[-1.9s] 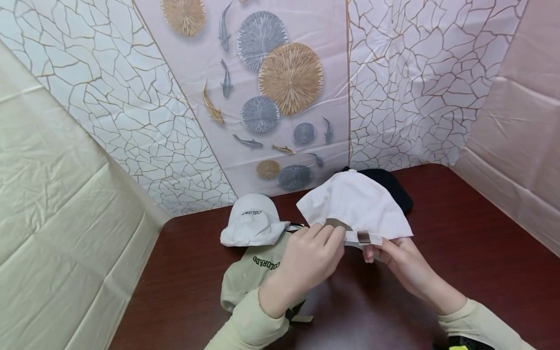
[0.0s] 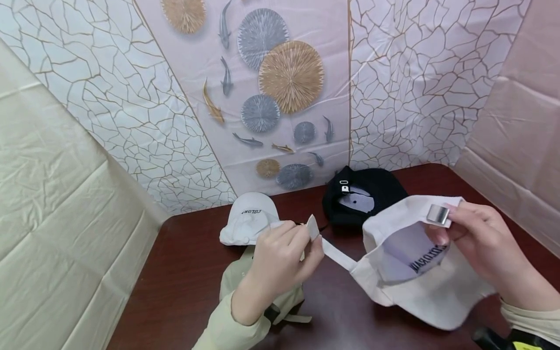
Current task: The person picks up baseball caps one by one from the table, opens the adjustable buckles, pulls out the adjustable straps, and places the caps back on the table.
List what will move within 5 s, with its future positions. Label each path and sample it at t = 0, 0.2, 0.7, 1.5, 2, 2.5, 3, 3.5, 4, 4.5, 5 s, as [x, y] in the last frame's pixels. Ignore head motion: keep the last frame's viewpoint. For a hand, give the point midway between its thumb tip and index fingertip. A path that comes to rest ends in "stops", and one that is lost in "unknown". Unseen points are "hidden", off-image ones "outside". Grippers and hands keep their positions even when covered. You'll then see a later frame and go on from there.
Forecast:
pale pinkish-cream baseball cap: [420, 259] [420, 268] [403, 287] [401, 284] [401, 282] [403, 276] [409, 256] [417, 246] [419, 243] stops
left hand: [315, 242] [319, 246] [327, 265] [324, 282] [343, 266] [351, 298] [373, 290] [392, 283] [397, 279] [396, 284] [312, 276]
right hand: [444, 219] [430, 226] [382, 252] [361, 267] [379, 278] [403, 305] [419, 280] [432, 268] [433, 266] [431, 266] [410, 248]

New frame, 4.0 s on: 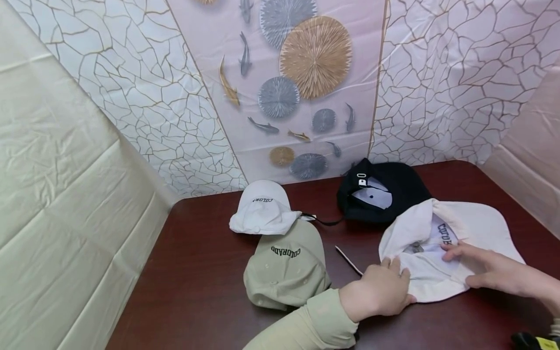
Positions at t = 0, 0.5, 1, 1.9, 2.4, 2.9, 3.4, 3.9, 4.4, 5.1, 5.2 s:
khaki baseball cap: [284, 264] [284, 264] [284, 264] [284, 270] [299, 277] [306, 287] [309, 282] [304, 257] [291, 251] [294, 246] [294, 245]
left hand: [415, 283] [415, 288] [327, 274] [274, 286] [298, 308] [305, 319] [291, 278] [295, 230] [291, 221] stops
right hand: [456, 271] [454, 271] [434, 252] [332, 284] [336, 301] [346, 310] [348, 279] [350, 237] [363, 244] [342, 257] [339, 253]

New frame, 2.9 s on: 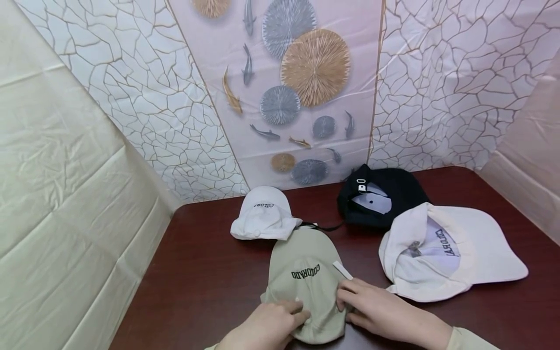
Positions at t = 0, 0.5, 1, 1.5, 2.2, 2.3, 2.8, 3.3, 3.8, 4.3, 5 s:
khaki baseball cap: [306, 285] [309, 275] [307, 251] [299, 247] [301, 245] [302, 243] [305, 240] [304, 233] [300, 231] [301, 233] [308, 234]
left hand: [306, 322] [292, 280] [295, 232] [292, 224] [293, 222] [293, 221] [289, 217] [307, 254] [310, 258] [310, 259] [305, 263]
right hand: [347, 312] [348, 281] [350, 239] [363, 246] [341, 259] [339, 255] [333, 242] [328, 242] [322, 254] [323, 259] [328, 260]

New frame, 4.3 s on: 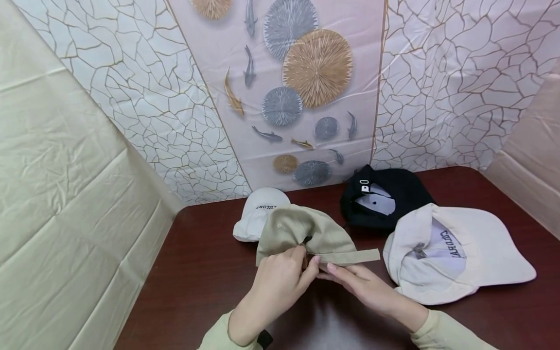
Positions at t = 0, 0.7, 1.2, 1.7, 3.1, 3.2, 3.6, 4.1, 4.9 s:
khaki baseball cap: [304, 235] [311, 237] [315, 240] [320, 239] [336, 222] [333, 225] [328, 243] [326, 242] [319, 249]
left hand: [314, 262] [308, 266] [318, 274] [318, 264] [295, 270] [301, 266] [317, 261] [307, 267] [316, 265]
right hand: [326, 262] [332, 263] [328, 256] [333, 256] [351, 240] [348, 242] [332, 273] [338, 267] [328, 279]

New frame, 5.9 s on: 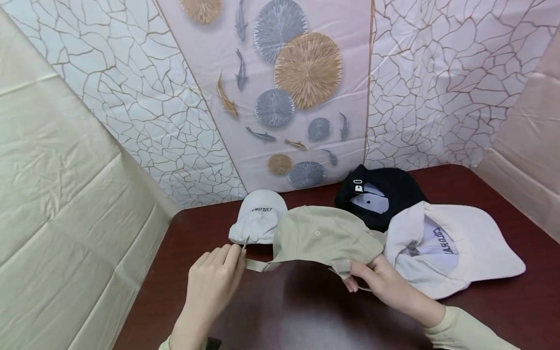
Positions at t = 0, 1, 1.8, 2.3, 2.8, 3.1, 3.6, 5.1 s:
khaki baseball cap: [326, 238] [308, 280] [328, 313] [333, 312] [333, 310] [338, 310] [336, 313] [297, 296]
left hand: [243, 253] [212, 242] [283, 261] [280, 270] [270, 264] [314, 308] outside [302, 275]
right hand: [351, 266] [336, 269] [320, 282] [324, 275] [326, 258] [317, 269] [321, 288] [335, 315]

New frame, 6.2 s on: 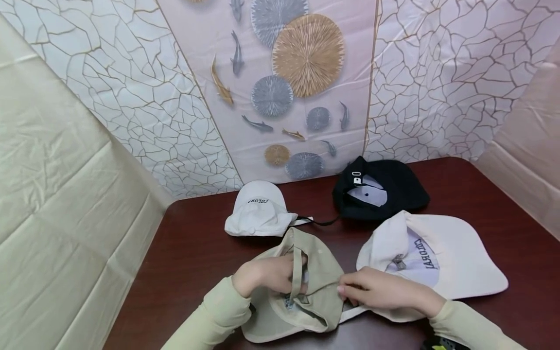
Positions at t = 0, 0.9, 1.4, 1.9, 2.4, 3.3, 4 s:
khaki baseball cap: [293, 289] [279, 293] [274, 295] stops
white baseball cap: [259, 210] [259, 210] [259, 210] [258, 214] [258, 213] [267, 206] [275, 205]
left hand: [309, 282] [290, 289] [255, 241] [245, 229] [247, 228] [255, 196] [255, 183]
right hand: [348, 294] [359, 289] [360, 275] [354, 270] [344, 263] [342, 263] [335, 244]

